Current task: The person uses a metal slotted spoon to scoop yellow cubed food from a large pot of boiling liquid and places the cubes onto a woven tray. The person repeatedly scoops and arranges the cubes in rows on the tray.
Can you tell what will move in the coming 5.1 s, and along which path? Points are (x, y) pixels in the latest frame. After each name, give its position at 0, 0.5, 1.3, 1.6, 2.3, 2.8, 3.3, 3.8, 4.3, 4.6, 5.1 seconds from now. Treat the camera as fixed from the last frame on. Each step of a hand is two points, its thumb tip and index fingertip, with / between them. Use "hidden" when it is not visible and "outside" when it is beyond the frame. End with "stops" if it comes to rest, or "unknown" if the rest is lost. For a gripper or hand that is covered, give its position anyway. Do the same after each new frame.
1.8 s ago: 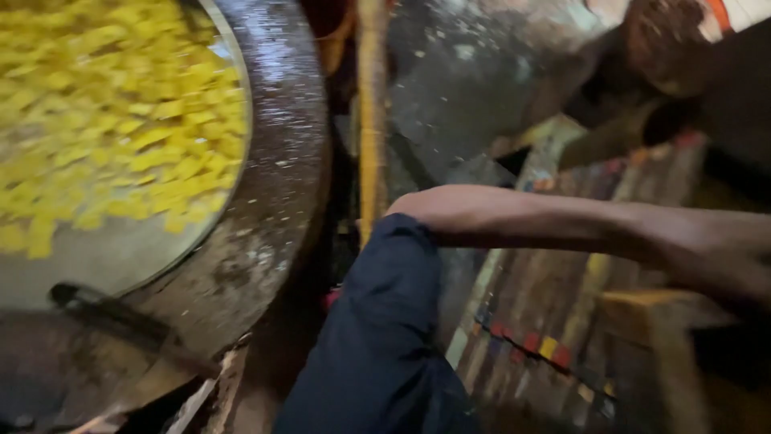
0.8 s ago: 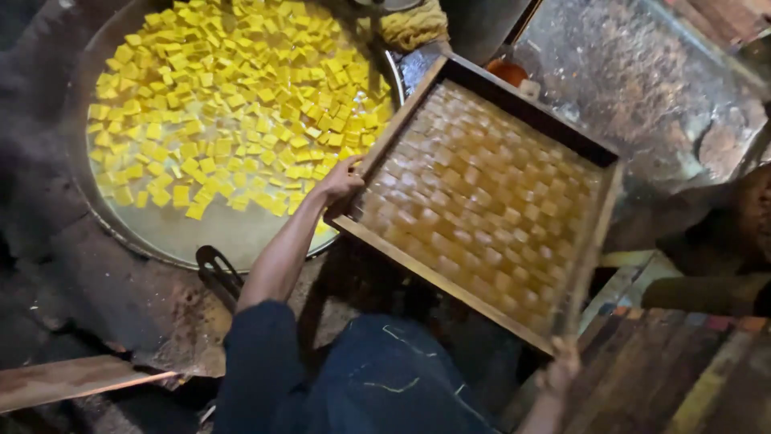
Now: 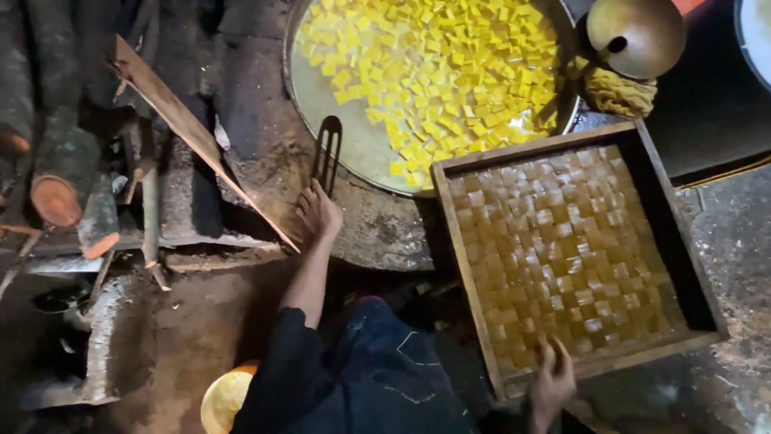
metal slotted spoon: (324, 163) (384, 133) (379, 115) (298, 4) (383, 109) (347, 74) (357, 75) (366, 65) (362, 53) (348, 71) (354, 28)
scoopful of yellow cubes: hidden hidden hidden hidden hidden hidden hidden hidden (372, 67) (351, 83) (355, 44)
left hand: (331, 204)/(313, 182) (395, 172)/(390, 165) (334, 203)/(320, 164) (334, 198)/(321, 162) (330, 188)/(326, 156) (321, 178)/(319, 147) (331, 182)/(327, 152) (329, 186)/(327, 153) (325, 178)/(325, 149) (322, 177)/(323, 147) (335, 182)/(329, 147)
right hand: (549, 345)/(551, 338) (385, 204)/(388, 213) (394, 162)/(407, 163) (345, 94)/(361, 88) (396, 146)/(406, 155) (365, 107)/(375, 111) (381, 129)/(386, 135) (376, 96)/(381, 109) (380, 107)/(384, 116) (376, 104)/(385, 118) (396, 93)/(395, 103)

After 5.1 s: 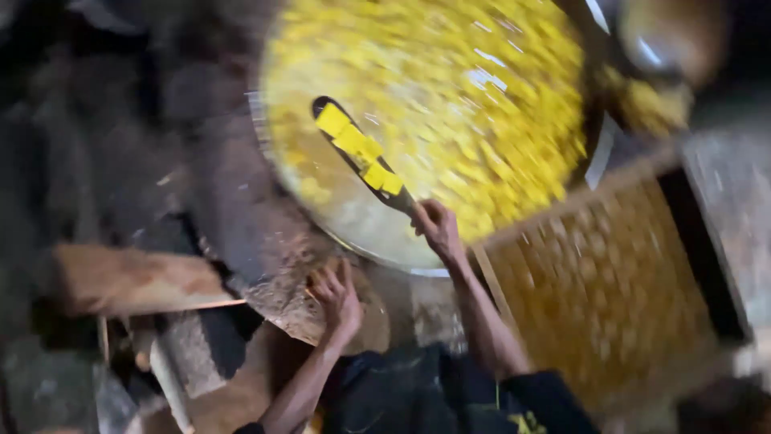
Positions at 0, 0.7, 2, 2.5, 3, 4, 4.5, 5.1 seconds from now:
metal slotted spoon: (364, 157) (550, 330) (558, 391) (635, 380) (423, 253) (392, 221) (353, 173) (350, 173)
scoopful of yellow cubes: (358, 147) (554, 320) (508, 300) (508, 278) (499, 297) stops
left hand: (356, 298)/(344, 261) (370, 297)/(347, 265) (514, 304)/(525, 292) (527, 335)/(531, 326) (357, 312)/(327, 274) (354, 309)/(323, 268) stops
right hand: (419, 208)/(417, 212) (559, 391)/(567, 386) outside (593, 431)/(594, 428) (455, 296)/(461, 299) (419, 261)/(433, 264) (376, 201)/(387, 204) (372, 198)/(380, 203)

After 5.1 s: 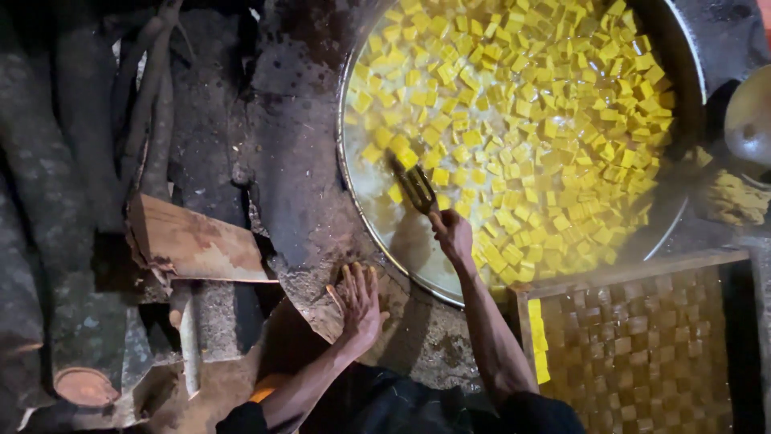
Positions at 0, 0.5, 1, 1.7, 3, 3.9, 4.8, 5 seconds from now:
metal slotted spoon: (414, 184) (431, 211) (439, 170) (409, 205) outside outside outside outside
scoopful of yellow cubes: hidden (432, 181) (441, 145) (406, 193) (535, 413) (487, 371) stops
left hand: (388, 317)/(369, 271) (388, 317)/(368, 271) (384, 314)/(365, 268) (382, 317)/(364, 269) (479, 354)/(489, 325) (517, 384)/(530, 384) (533, 424)/(542, 422) outside
right hand: (431, 215)/(435, 221) (441, 240)/(440, 249) (447, 232)/(447, 235) (420, 232)/(425, 240) outside outside outside outside

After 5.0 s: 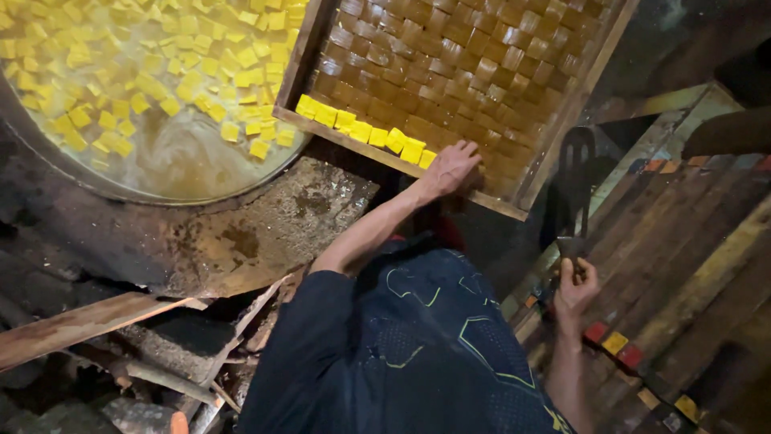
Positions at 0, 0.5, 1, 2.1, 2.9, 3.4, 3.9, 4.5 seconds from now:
metal slotted spoon: (575, 193) (576, 195) (538, 139) (488, 111) (492, 123) (211, 133) (174, 92) (261, 60)
scoopful of yellow cubes: (428, 158) (419, 157) (429, 160) (428, 162) (379, 141) stops
scoopful of yellow cubes: hidden hidden hidden hidden hidden hidden (122, 74) (240, 58)
left hand: (469, 168)/(477, 159) (475, 179)/(473, 176) (430, 141)/(435, 129) (375, 175)/(375, 167) (280, 174)/(273, 174) (235, 227)/(179, 217) (223, 235)/(183, 221) (237, 217)/(186, 207)
right hand: (566, 259)/(572, 256) (566, 260)/(572, 257) (550, 210)/(562, 204) (458, 167)/(464, 161) (500, 177)/(530, 166) (243, 152)/(260, 150) (178, 114)/(194, 116) (324, 101)/(330, 100)

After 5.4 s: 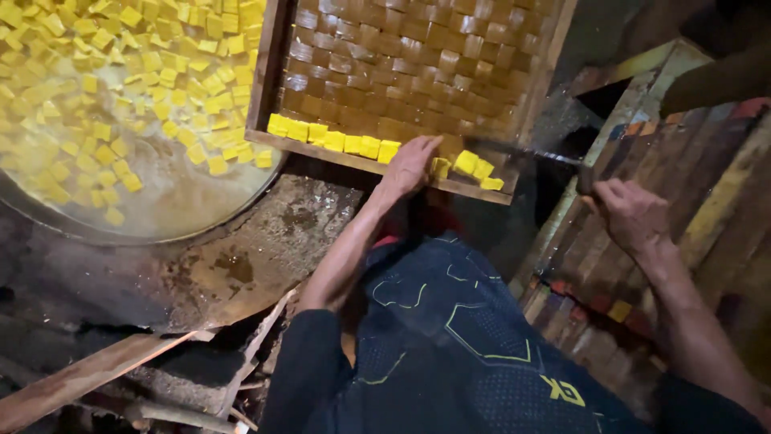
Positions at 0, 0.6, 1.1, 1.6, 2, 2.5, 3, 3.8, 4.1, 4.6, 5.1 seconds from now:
metal slotted spoon: (536, 157) (585, 151) (593, 161) (596, 173) (426, 85) (228, 150) (115, 134) (187, 119) (117, 88) (202, 23) (369, 110)
scoopful of yellow cubes: (467, 168) (480, 161) (486, 157) hidden hidden hidden hidden hidden hidden (470, 172) (470, 172)
scoopful of yellow cubes: hidden hidden hidden hidden hidden hidden (72, 130) (159, 112) (77, 79) (162, 10) (348, 101)
left hand: (425, 166)/(437, 138) (486, 165)/(493, 157) (500, 156)/(502, 144) (505, 157)/(505, 153) (343, 182)/(321, 165) (246, 238)/(195, 241) (234, 248)/(197, 242) (245, 236)/(199, 234) (251, 237)/(207, 234) (256, 240)/(202, 238) (265, 186)/(240, 177)
right hand: (582, 200)/(595, 193) (606, 208)/(625, 204) (609, 224)/(611, 223) (596, 238)/(597, 240) (460, 167)/(464, 165) (242, 158)/(259, 149) (139, 153)/(155, 153) (191, 134)/(218, 145) (154, 120)/(167, 124) (262, 83)/(272, 76) (420, 146)/(428, 137)

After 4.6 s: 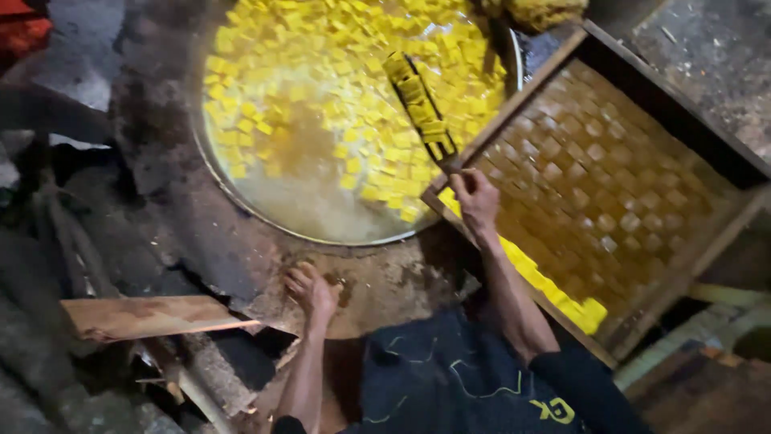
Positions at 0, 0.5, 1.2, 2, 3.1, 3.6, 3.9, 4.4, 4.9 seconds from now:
metal slotted spoon: (424, 115) (512, 233) (524, 237) (374, 211) (287, 164) (321, 168) (293, 156) (271, 126) (492, 196)
scoopful of yellow cubes: (417, 99) (502, 219) (484, 208) stops
scoopful of yellow cubes: hidden hidden hidden hidden (268, 149) (314, 162) (286, 147) (265, 118) (489, 190)
left hand: (342, 285)/(301, 261) (394, 248)/(380, 230) (472, 190)/(484, 177) (339, 284)/(302, 260) (327, 280)/(290, 252) (324, 278)/(286, 252) (324, 279)/(287, 251) (330, 283)/(291, 255) (323, 276)/(294, 257)
right hand: (456, 177)/(462, 174) (552, 282)/(558, 277) (549, 294)/(556, 285) (422, 239)/(428, 241) (327, 182)/(338, 187) (338, 184)/(350, 186) (317, 182)/(325, 187) (311, 164)/(316, 164) (531, 255)/(539, 250)

